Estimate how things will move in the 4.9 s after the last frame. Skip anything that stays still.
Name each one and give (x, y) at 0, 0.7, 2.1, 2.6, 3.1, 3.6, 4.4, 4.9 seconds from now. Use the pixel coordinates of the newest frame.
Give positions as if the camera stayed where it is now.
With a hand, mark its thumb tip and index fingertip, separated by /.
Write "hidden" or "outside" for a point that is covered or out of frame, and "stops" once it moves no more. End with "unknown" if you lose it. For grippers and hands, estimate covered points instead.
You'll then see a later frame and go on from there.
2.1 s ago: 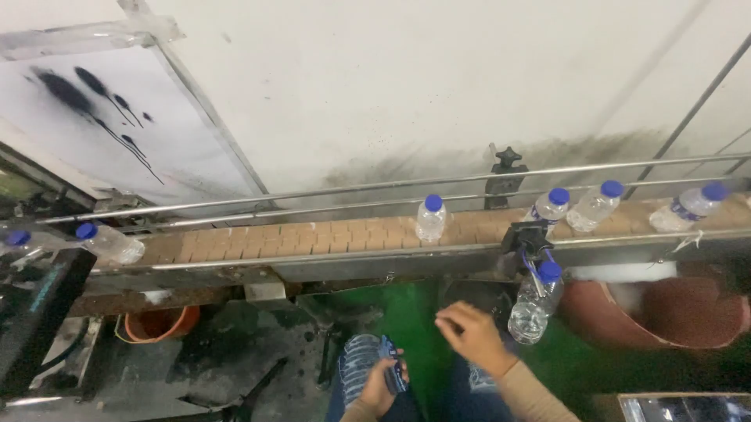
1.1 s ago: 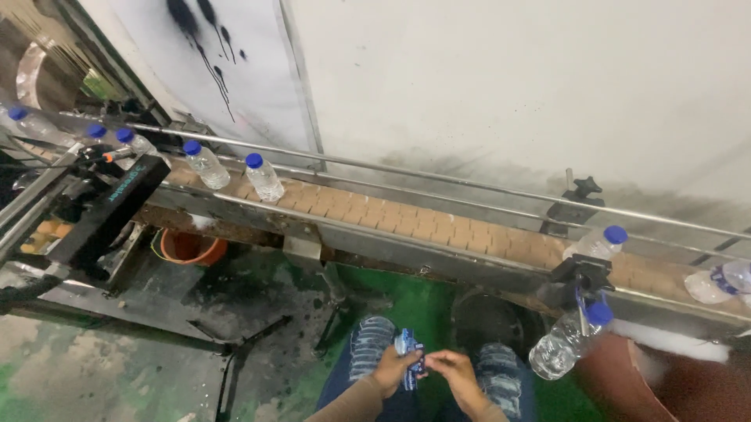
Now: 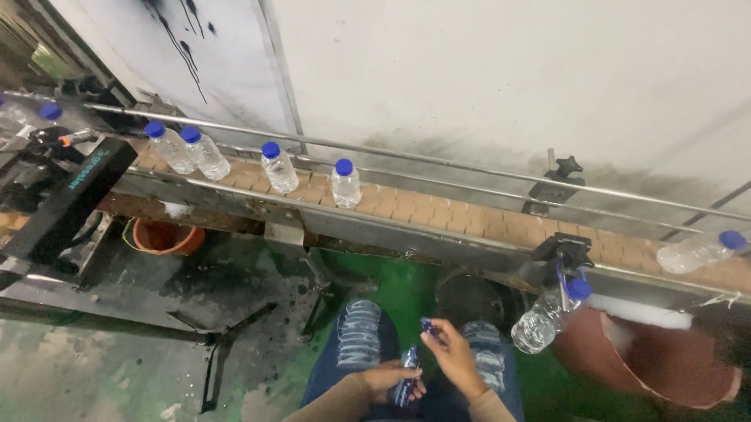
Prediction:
bundle of blue label sleeves: (406, 375) (408, 358) (387, 342) (397, 345) (395, 347) (384, 343) (393, 343) (386, 343)
blue label sleeve: (428, 327) (436, 202) (661, 227) (661, 227) (661, 227) (661, 227) (661, 227) hidden
blue label sleeve: hidden hidden (439, 285) (477, 191) (589, 211) outside stops
blue label sleeve: hidden hidden hidden hidden hidden (421, 335) (504, 205) (674, 232)
left hand: (424, 372)/(425, 386) (415, 363)/(424, 358) (390, 327)/(401, 331) (408, 347)/(410, 341) (407, 345)/(404, 340) (394, 333)/(392, 330) (403, 341)/(410, 345) (403, 341)/(399, 325)
right hand: (423, 335)/(426, 325) (424, 200)/(427, 187) (413, 275)/(411, 278) (453, 203)/(443, 179) (481, 216)/(492, 179) (399, 343)/(402, 342) (484, 216)/(479, 199) (398, 341)/(402, 315)

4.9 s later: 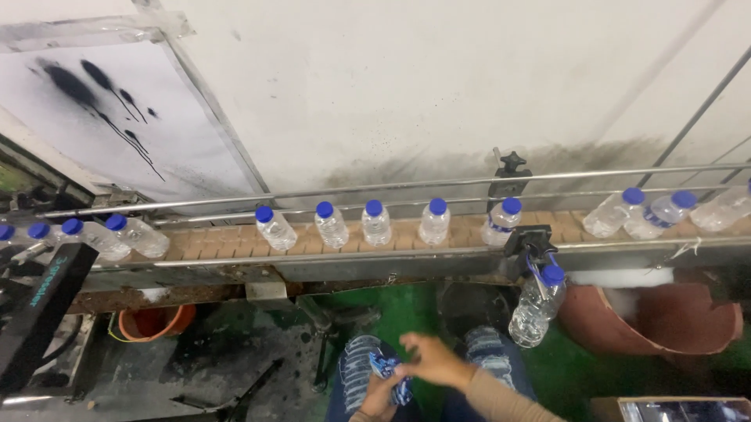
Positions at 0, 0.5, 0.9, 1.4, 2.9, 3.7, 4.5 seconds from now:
blue label sleeve: hidden (396, 287) (411, 215) hidden (622, 220) (622, 220) hidden
blue label sleeve: hidden hidden hidden hidden (406, 227) (735, 210) (735, 210)
blue label sleeve: hidden hidden hidden hidden hidden (393, 317) (458, 226)
left hand: (406, 368)/(399, 352) (396, 357)/(402, 359) (402, 372)/(412, 373) (404, 367)/(400, 359) (407, 368)/(407, 364) (380, 352)/(395, 355) (405, 364)/(400, 361)
right hand: (397, 370)/(397, 343) (395, 276)/(395, 287) (410, 220)/(394, 194) (444, 238)/(430, 208) (408, 242)/(394, 202) (393, 303)/(392, 306) (447, 239)/(459, 222)

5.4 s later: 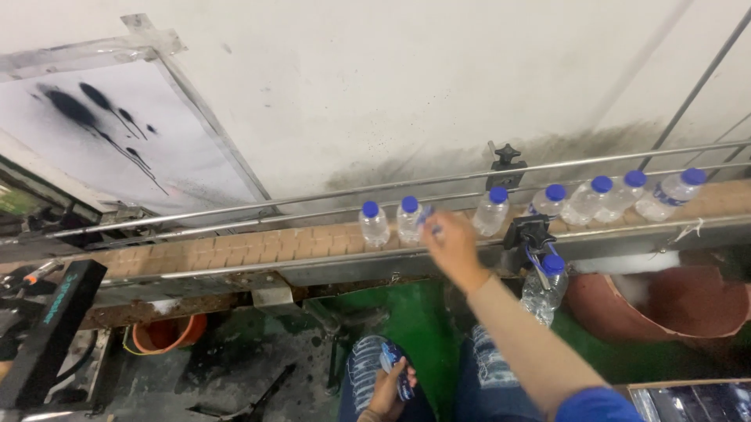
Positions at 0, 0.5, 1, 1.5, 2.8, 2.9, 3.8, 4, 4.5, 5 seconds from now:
blue label sleeve: (425, 218) (454, 215) (502, 211) (562, 207) hidden hidden hidden hidden hidden hidden
right hand: (421, 226)/(423, 229) (457, 219)/(446, 203) (488, 204)/(487, 204) (479, 224)/(487, 229) (484, 219)/(490, 222) stops

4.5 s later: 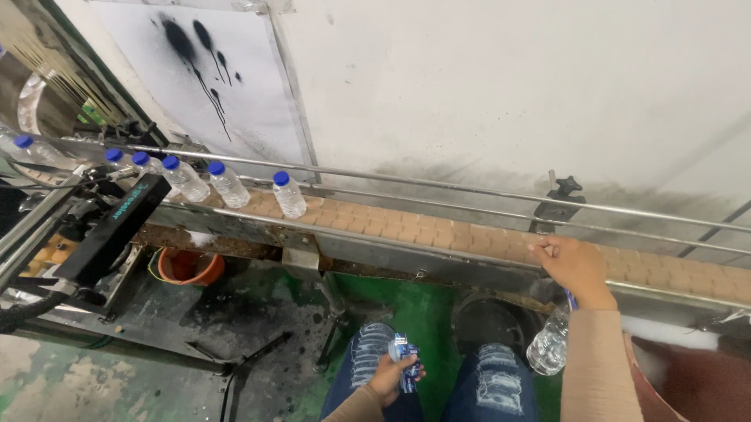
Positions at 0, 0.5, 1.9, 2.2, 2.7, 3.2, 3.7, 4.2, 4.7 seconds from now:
blue label sleeve: hidden hidden (471, 200) (493, 217) (624, 222) stops
blue label sleeve: hidden hidden hidden hidden hidden (448, 225) (474, 209) (734, 230) (734, 230)
left hand: (416, 356)/(415, 354) (416, 355)/(414, 353) (410, 362)/(415, 354) (416, 361)/(415, 356) (411, 355)/(409, 347) (412, 355)/(410, 353) (406, 360)/(414, 351) (418, 361)/(411, 352) (398, 344)/(404, 350)
right hand: (530, 244)/(534, 252) (532, 244)/(532, 249) (458, 213)/(461, 194) (487, 231)/(485, 223) (406, 356)/(411, 334) (428, 245)/(431, 252) (477, 224)/(462, 210) (439, 288)/(439, 270) (413, 305)/(409, 305)

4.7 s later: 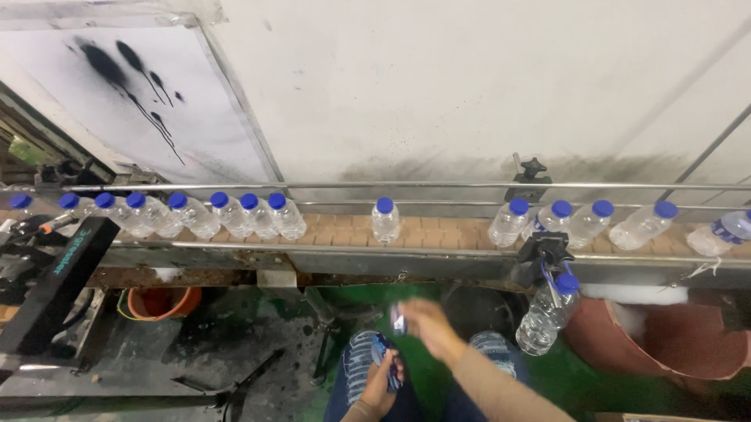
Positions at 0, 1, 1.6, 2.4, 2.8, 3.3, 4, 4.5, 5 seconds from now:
blue label sleeve: (398, 319) (668, 227) (668, 227) (668, 227) (668, 227) (668, 227) hidden hidden hidden
blue label sleeve: hidden hidden (403, 337) (463, 221) (683, 224) stops
blue label sleeve: hidden hidden hidden hidden hidden (424, 292) (507, 223) (602, 227) (602, 227)
left hand: (390, 349)/(398, 353) (406, 357)/(399, 355) (390, 348)/(400, 351) (410, 363)/(407, 356) (410, 363)/(401, 349) (392, 350)/(399, 355) (408, 361)/(405, 356) (392, 354)/(395, 348) (391, 353)/(396, 351)
right hand: (399, 309)/(395, 310) (422, 264)/(420, 255) (401, 327)/(403, 331) (463, 232)/(457, 208) (408, 316)/(412, 292) (415, 284)/(412, 295) (501, 242)/(492, 203) (399, 360)/(401, 357) (397, 359)/(398, 356)

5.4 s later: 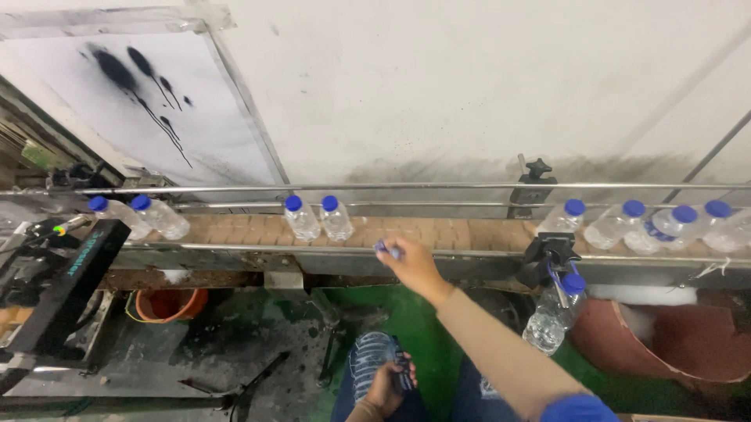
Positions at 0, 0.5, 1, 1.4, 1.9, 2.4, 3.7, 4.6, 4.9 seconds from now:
blue label sleeve: (387, 250) (378, 216) (432, 226) (477, 234) (477, 234) (477, 234) (477, 234) hidden hidden
blue label sleeve: hidden hidden hidden (409, 362) (390, 265) (372, 202) (633, 229) stops
left hand: (401, 369)/(408, 356) (415, 362)/(412, 357) (413, 361)/(406, 358) (408, 359)/(408, 353) (401, 363)/(406, 352) (411, 362)/(414, 362) (424, 374)/(421, 360) (424, 372)/(426, 367) (422, 371)/(417, 357)
right hand: (378, 254)/(378, 252) (378, 220)/(363, 197) (421, 245)/(410, 198) (401, 364)/(408, 368) (383, 260)/(382, 265) (365, 210)/(368, 203) (434, 335)/(408, 338) (424, 354)/(423, 339) (416, 372)/(421, 361)

